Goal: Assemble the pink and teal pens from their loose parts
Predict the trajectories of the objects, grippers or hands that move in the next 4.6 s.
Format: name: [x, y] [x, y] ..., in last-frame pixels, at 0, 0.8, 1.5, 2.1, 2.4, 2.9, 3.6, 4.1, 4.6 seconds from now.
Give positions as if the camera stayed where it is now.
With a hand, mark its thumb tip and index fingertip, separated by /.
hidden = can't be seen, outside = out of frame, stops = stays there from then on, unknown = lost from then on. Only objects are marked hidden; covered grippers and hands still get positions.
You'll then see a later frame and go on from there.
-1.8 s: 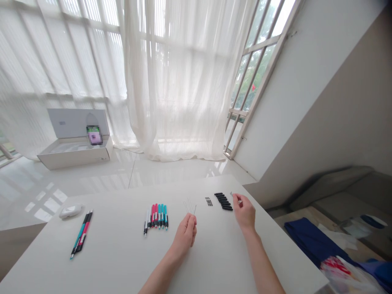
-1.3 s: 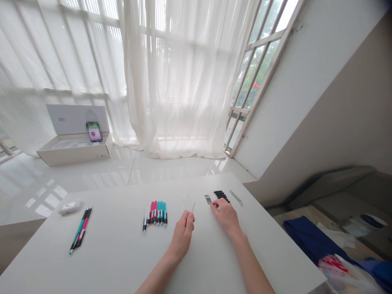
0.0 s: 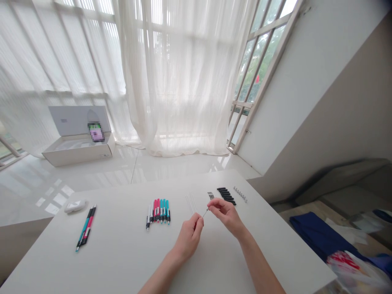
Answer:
small metal spring: [207, 210] [203, 217] [199, 210] [200, 210] [201, 211] [203, 214] hidden hidden hidden
black pen grip: [232, 203] [232, 203] [233, 202] [236, 205] [222, 200] [211, 206] [208, 208] [205, 217] [207, 218]
left hand: [203, 219]/[200, 230] [204, 220]/[206, 229] [200, 214]/[199, 223] [200, 214]/[199, 223] [201, 214]/[200, 224] [203, 216]/[202, 226] [203, 216]/[203, 226] [202, 221]/[205, 226] [209, 229]/[212, 221]
right hand: [210, 208]/[209, 209] [204, 220]/[207, 223] [230, 201]/[227, 201] [235, 208]/[234, 207] [226, 206]/[225, 204] [215, 202]/[213, 202] [212, 203]/[210, 204] [207, 212]/[207, 214] [206, 211]/[211, 215]

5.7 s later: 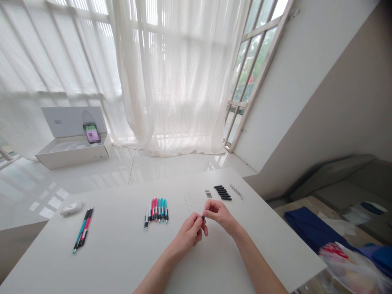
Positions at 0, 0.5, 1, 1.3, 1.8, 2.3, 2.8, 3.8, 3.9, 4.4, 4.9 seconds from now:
silver cone pen tip: [242, 198] [242, 198] [242, 198] [242, 198] [242, 198] [242, 196] [234, 193] [206, 208] [206, 208] [208, 206] [210, 205]
right hand: [202, 214]/[207, 214] [202, 211]/[205, 212] [202, 211]/[201, 212] [202, 211]/[204, 214] [205, 210]/[206, 212] [245, 197]/[248, 197] [233, 194]/[233, 196] [205, 208]/[207, 212] [205, 208]/[208, 212] [207, 204]/[210, 209] [209, 202]/[212, 208]

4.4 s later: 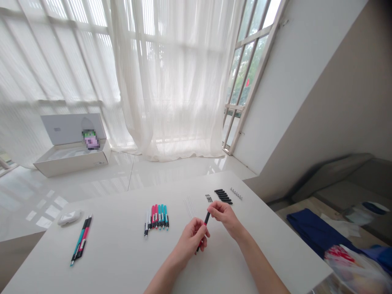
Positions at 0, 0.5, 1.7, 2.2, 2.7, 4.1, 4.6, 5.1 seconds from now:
pink pen: [203, 232] [204, 228] [203, 229] [205, 247] [78, 233] [73, 247] stops
black pen grip: [207, 217] [208, 216] [207, 220] [207, 228] [82, 219] [79, 230] stops
silver cone pen tip: [209, 211] [210, 210] [210, 214] [209, 222] [84, 212] [81, 222] stops
white and black pen barrel: [146, 226] [146, 226] [146, 226] hidden hidden [146, 228] [142, 228] [137, 230]
left hand: [206, 225]/[206, 231] [207, 226]/[210, 232] [210, 230]/[209, 237] [213, 243]/[210, 248] [81, 238]/[83, 227] [144, 233]/[148, 227] [140, 233]/[143, 235] [137, 234]/[142, 224]
right hand: [208, 209]/[211, 214] [209, 207]/[212, 213] [209, 212]/[212, 217] [208, 216]/[208, 219] [213, 208]/[208, 212] [200, 209]/[198, 211] [197, 208]/[196, 208] [202, 207]/[200, 209]

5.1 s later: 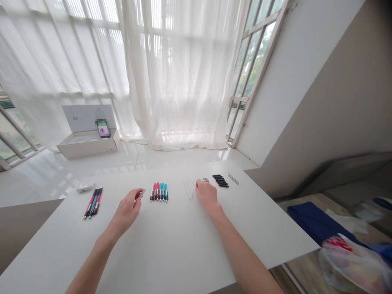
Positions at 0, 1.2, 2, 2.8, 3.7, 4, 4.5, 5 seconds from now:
white and black pen barrel: [140, 196] [182, 206] [180, 204] [180, 207] [181, 206] [181, 202] [180, 203] [178, 208]
thin white ink refill: [195, 190] [201, 185] [190, 189] [188, 194] [189, 193] [189, 193] [188, 194] [187, 189]
left hand: [140, 200]/[144, 194] [188, 198]/[191, 202] [188, 195]/[191, 201] [188, 197]/[193, 201] [189, 197]/[193, 199] [188, 196]/[193, 198] [188, 196]/[192, 199] [187, 194]/[187, 202]
right hand: [199, 187]/[197, 189] [198, 182]/[200, 186] [191, 184]/[194, 187] [189, 188]/[191, 192] [189, 188]/[192, 193] [190, 189]/[194, 193] [189, 189]/[191, 195] [197, 183]/[197, 187]

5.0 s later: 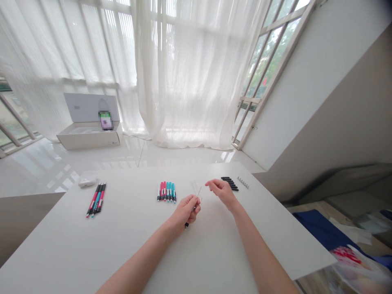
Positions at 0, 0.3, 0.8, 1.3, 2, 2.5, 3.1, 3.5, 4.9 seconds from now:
small metal spring: [216, 186] [216, 186] [217, 187] [206, 185] [204, 187] [204, 190] [200, 196] [197, 196] [197, 191]
black pen grip: [235, 190] [235, 190] [235, 190] [235, 190] [235, 190] [235, 190] [235, 190] [235, 190] [221, 189]
right hand: [208, 185]/[207, 190] [221, 188]/[218, 187] [219, 189]/[217, 190] [209, 186]/[207, 185] [206, 188]/[204, 188] [207, 188]/[204, 189] [199, 195]/[203, 200] [196, 195]/[200, 200] [227, 195]/[226, 193]

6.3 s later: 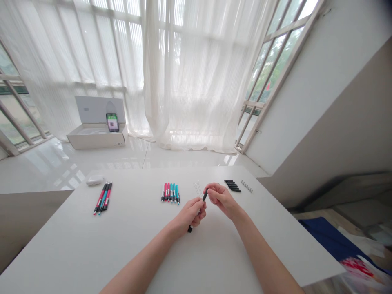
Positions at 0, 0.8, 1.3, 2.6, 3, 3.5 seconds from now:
left hand: [204, 204]/[204, 208] [208, 204]/[209, 199] [203, 199]/[206, 206] stops
right hand: [208, 192]/[207, 191] [208, 192]/[211, 195] [204, 193]/[204, 196] stops

